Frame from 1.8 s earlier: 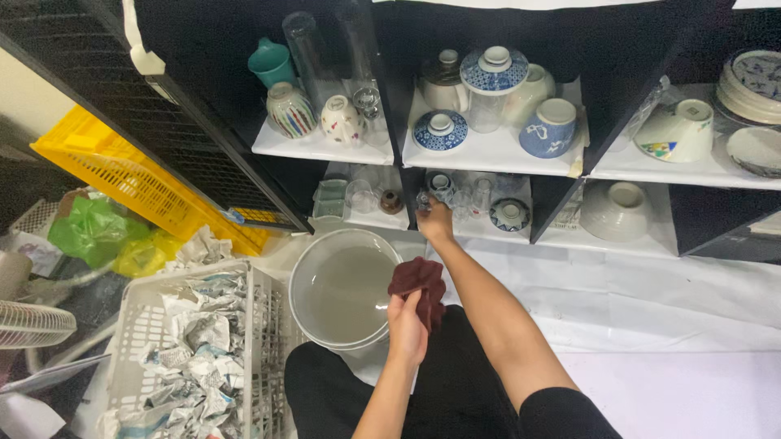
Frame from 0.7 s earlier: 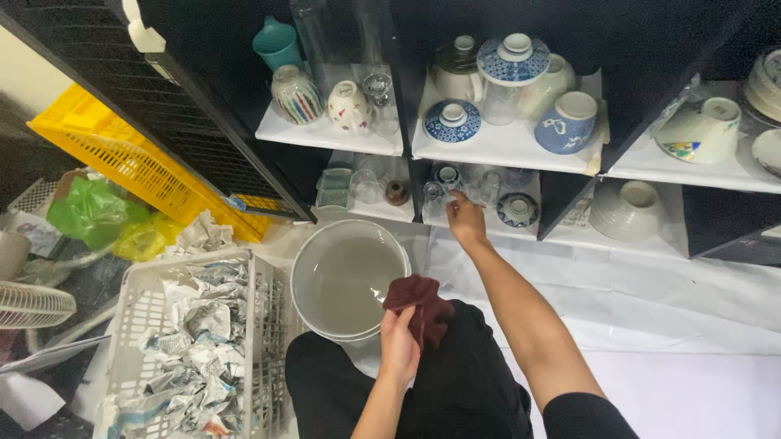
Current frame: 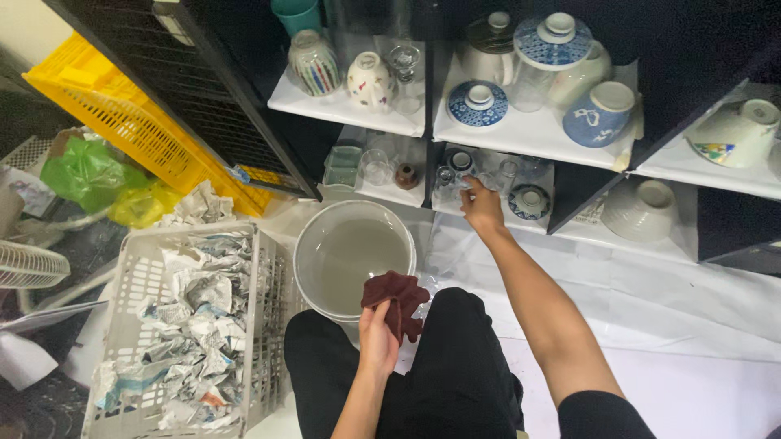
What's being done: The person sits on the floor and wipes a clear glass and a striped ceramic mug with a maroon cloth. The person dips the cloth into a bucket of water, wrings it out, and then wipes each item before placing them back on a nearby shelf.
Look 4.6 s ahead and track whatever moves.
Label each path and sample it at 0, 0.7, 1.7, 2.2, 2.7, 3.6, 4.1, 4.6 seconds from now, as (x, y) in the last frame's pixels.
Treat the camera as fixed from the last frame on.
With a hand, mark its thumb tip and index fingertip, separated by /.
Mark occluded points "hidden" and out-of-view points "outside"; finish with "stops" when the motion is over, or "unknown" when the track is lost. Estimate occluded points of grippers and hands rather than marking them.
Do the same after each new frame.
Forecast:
maroon cloth: (397, 299) (338, 264) (376, 295) (370, 281) (372, 279) (356, 240) stops
left hand: (387, 298)/(392, 279) (335, 256)/(334, 247) (386, 311)/(368, 293) (377, 289)/(374, 271) (353, 284)/(357, 259) (349, 248)/(341, 234) (347, 242)/(341, 233) (365, 247)/(351, 238)
right hand: (460, 192)/(462, 178) (372, 289)/(369, 274) (379, 293)/(386, 294) (374, 286)/(365, 256) (378, 273)/(385, 266) (362, 245)/(356, 222) (359, 234)/(354, 216) (358, 210)/(353, 203)

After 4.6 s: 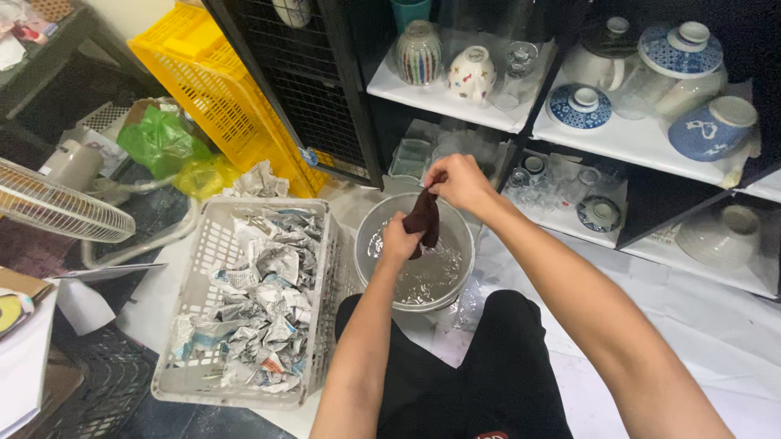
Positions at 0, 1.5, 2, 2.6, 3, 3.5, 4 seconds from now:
maroon cloth: (423, 219) (420, 202) (419, 219) (416, 213) (424, 197) (432, 189) (428, 191)
left hand: (423, 231)/(410, 222) (412, 206)/(405, 191) (419, 238)/(414, 202) (419, 222)/(410, 209) (415, 206)/(406, 200) (406, 201)/(428, 164) (405, 207)/(419, 178)
right hand: (433, 190)/(429, 182) (410, 221)/(422, 199) (430, 230)/(426, 202) (419, 240)/(408, 195) (420, 219)/(427, 175) (424, 201)/(422, 192) (419, 215)/(418, 201)

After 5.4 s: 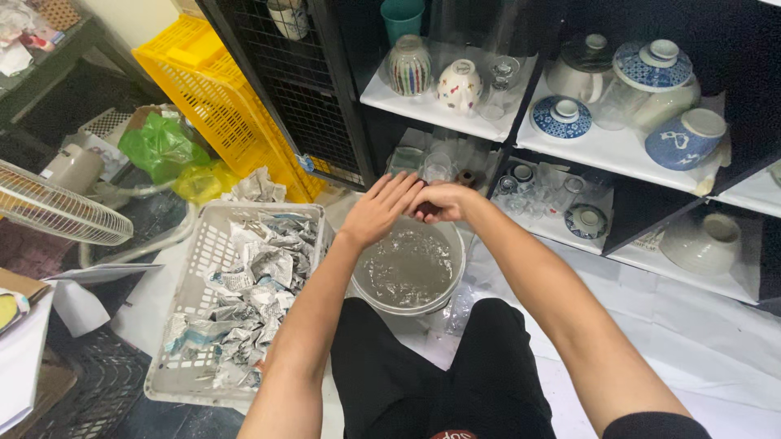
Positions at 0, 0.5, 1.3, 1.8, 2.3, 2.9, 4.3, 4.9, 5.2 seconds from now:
maroon cloth: (425, 207) (413, 197) (403, 212) (404, 218) (412, 217) (407, 213) (428, 251) (437, 255) (442, 250)
left hand: (397, 208)/(419, 180) (408, 196)/(408, 185) (400, 224)/(400, 215) (409, 226)/(407, 216) (402, 226)/(394, 197) (405, 209)/(405, 204) (402, 211)/(415, 215) (416, 253)/(407, 252) (414, 235)/(414, 221)
right hand: (407, 210)/(407, 207) (414, 222)/(421, 214) (406, 211)/(397, 194) (412, 221)/(405, 203) (409, 235)/(421, 232) (411, 224)/(413, 214) (464, 244)/(470, 227) (489, 226)/(477, 225) (474, 239)/(466, 239)

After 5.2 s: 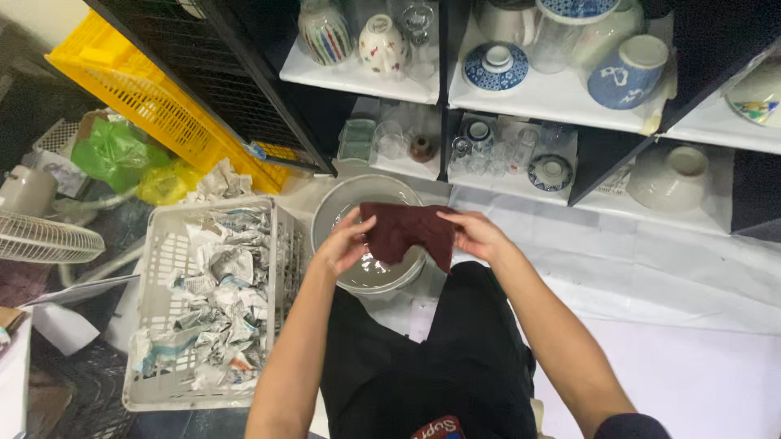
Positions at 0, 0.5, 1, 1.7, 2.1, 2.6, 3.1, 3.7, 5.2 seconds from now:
maroon cloth: (408, 232) (394, 232) (384, 240) (353, 274) (365, 263) (389, 254) (392, 273) (400, 272) (399, 284)
clear stemmed glass: (483, 163) (483, 163) (483, 163) (480, 171) (476, 194) (399, 242) (379, 252) (352, 261) (362, 280)
left hand: (373, 221)/(375, 206) (362, 231)/(366, 208) (374, 251)/(369, 215) (349, 275)/(335, 245) (358, 262)/(347, 235) (383, 255)/(388, 236) (389, 269)/(390, 242) (357, 253)/(375, 245) (384, 298)/(375, 255)
right hand: (441, 215)/(434, 216) (451, 205)/(442, 200) (458, 211)/(466, 198) (475, 172)/(478, 167) (474, 189)/(481, 187) (407, 236)/(410, 214) (388, 237)/(385, 222) (430, 247)/(404, 251) (408, 291)/(406, 259)

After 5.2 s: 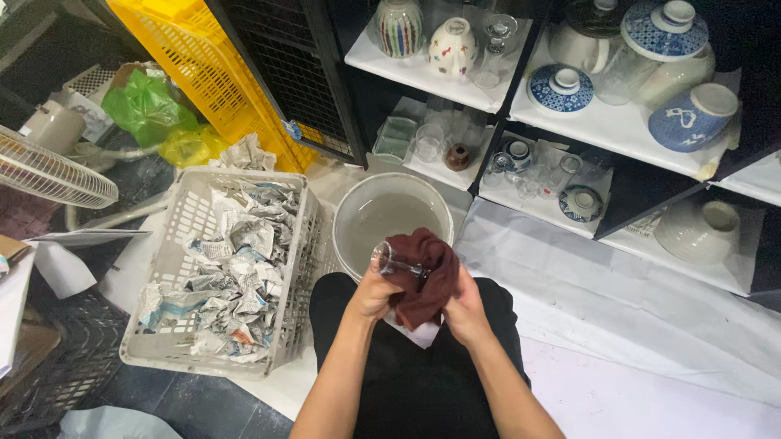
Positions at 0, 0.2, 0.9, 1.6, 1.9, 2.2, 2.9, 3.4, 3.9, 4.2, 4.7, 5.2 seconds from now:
maroon cloth: (423, 276) (432, 271) (413, 266) (415, 272) (410, 274) (409, 276) (427, 291) (424, 279) (435, 260) (430, 275) (429, 284) (427, 284)
clear stemmed glass: (399, 262) (401, 269) (413, 261) (407, 268) hidden hidden hidden (394, 258) (423, 259) (421, 264) (415, 271) (412, 272)
left hand: (406, 288)/(401, 244) (418, 293)/(418, 254) (403, 286)/(394, 243) (402, 279)/(403, 254) (393, 259)/(395, 244) (397, 259)/(402, 246) (420, 281)/(415, 268) (406, 257)/(418, 256) (428, 270)/(421, 240) (407, 278)/(398, 239) (407, 284)/(403, 248) (395, 281)/(397, 242)
right hand: (433, 283)/(434, 252) (443, 274)/(442, 251) (450, 271)/(448, 255) (437, 274)/(438, 265) (420, 290)/(424, 260) (429, 293)/(430, 272) (440, 269)/(425, 272) (443, 276)/(447, 267) (464, 253)/(453, 238) (465, 258)/(427, 251) (455, 261)/(425, 252) (450, 279)/(430, 255)

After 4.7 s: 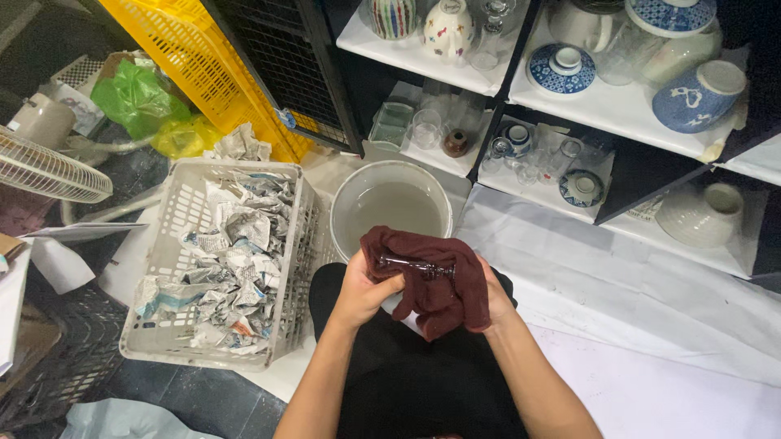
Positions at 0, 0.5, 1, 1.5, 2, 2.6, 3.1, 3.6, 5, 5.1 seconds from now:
maroon cloth: (430, 278) (427, 278) (435, 287) (439, 298) (437, 297) (449, 281) (445, 294) (454, 288) (445, 286) (442, 290)
clear stemmed glass: (415, 265) (412, 266) (415, 267) (413, 280) (409, 267) (430, 237) (424, 244) (397, 233) (432, 256) (436, 261)
left hand: (406, 278)/(402, 241) (394, 275)/(396, 236) (398, 275)/(397, 238) (399, 290)/(401, 244) (404, 282)/(414, 256) (427, 264)/(443, 256) (424, 280)/(438, 265) (434, 259)/(442, 257) (438, 296)/(444, 279) (433, 299)/(431, 279)
right hand: (456, 255)/(424, 246) (451, 273)/(430, 248) (439, 258)/(419, 248) (433, 273)/(402, 254) (431, 286)/(411, 258) (446, 301)/(452, 285) (448, 305)/(457, 297) (449, 296)/(460, 269) (444, 289)/(444, 253) (446, 294)/(445, 262)

